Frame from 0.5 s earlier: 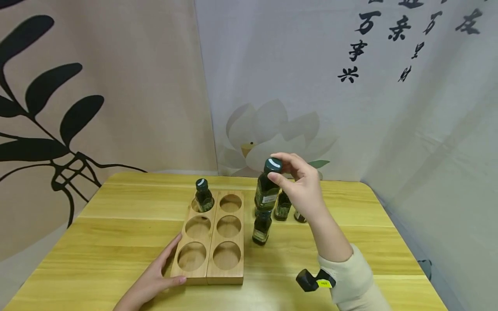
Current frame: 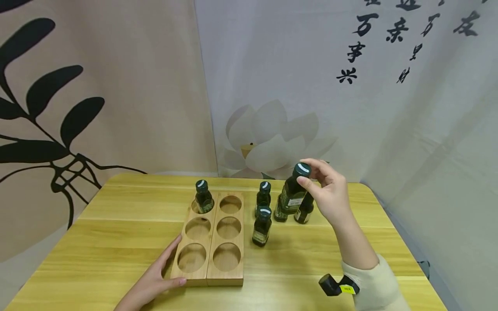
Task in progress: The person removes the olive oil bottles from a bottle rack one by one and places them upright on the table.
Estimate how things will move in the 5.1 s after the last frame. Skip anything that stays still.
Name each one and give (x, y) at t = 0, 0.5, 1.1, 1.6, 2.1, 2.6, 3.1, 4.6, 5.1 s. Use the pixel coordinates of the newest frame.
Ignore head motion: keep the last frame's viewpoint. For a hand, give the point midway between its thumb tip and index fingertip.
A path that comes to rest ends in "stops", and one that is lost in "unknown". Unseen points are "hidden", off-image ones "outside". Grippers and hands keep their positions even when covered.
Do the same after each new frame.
dark green olive oil bottle: (294, 190) (294, 202) (290, 219) (286, 226) stops
right hand: (294, 171) (294, 185) (288, 203) (285, 210) (285, 207) (271, 190) (228, 182) (195, 183) (196, 184)

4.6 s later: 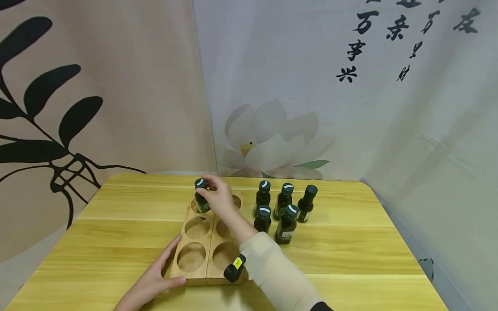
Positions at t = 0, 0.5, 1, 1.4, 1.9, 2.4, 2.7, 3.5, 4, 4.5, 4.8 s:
dark green olive oil bottle: (202, 197) (202, 198) (203, 195) (205, 188) (207, 182) (222, 176) (240, 174) (294, 176) (319, 183) (323, 195) (320, 202)
right hand: (195, 182) (195, 183) (197, 177) (200, 168) (201, 159) (218, 151) (238, 149) (296, 153) (324, 160) (330, 174) (326, 183)

